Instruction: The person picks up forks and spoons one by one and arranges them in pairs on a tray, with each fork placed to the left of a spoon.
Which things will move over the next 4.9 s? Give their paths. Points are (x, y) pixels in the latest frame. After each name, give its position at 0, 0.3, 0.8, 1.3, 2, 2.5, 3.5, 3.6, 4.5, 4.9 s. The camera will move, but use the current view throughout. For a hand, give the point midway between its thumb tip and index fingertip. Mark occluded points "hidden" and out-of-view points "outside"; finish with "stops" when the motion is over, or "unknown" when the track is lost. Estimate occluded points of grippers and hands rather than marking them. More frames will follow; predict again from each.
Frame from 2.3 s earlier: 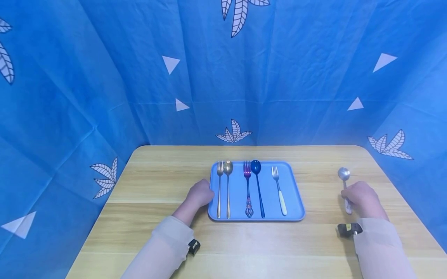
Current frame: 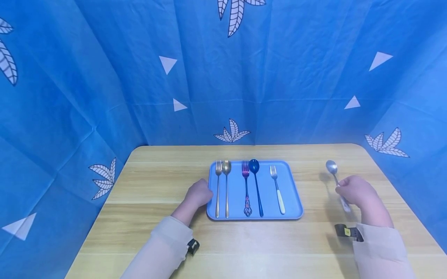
silver spoon with white handle: (339, 186) (334, 186) (325, 186) (318, 186) (305, 185) (299, 186) (292, 185) (291, 185) (288, 187) (287, 187)
right hand: (337, 191) (333, 192) (326, 187) (317, 187) (305, 187) (299, 189) (292, 191) (291, 192) (289, 192) (287, 192)

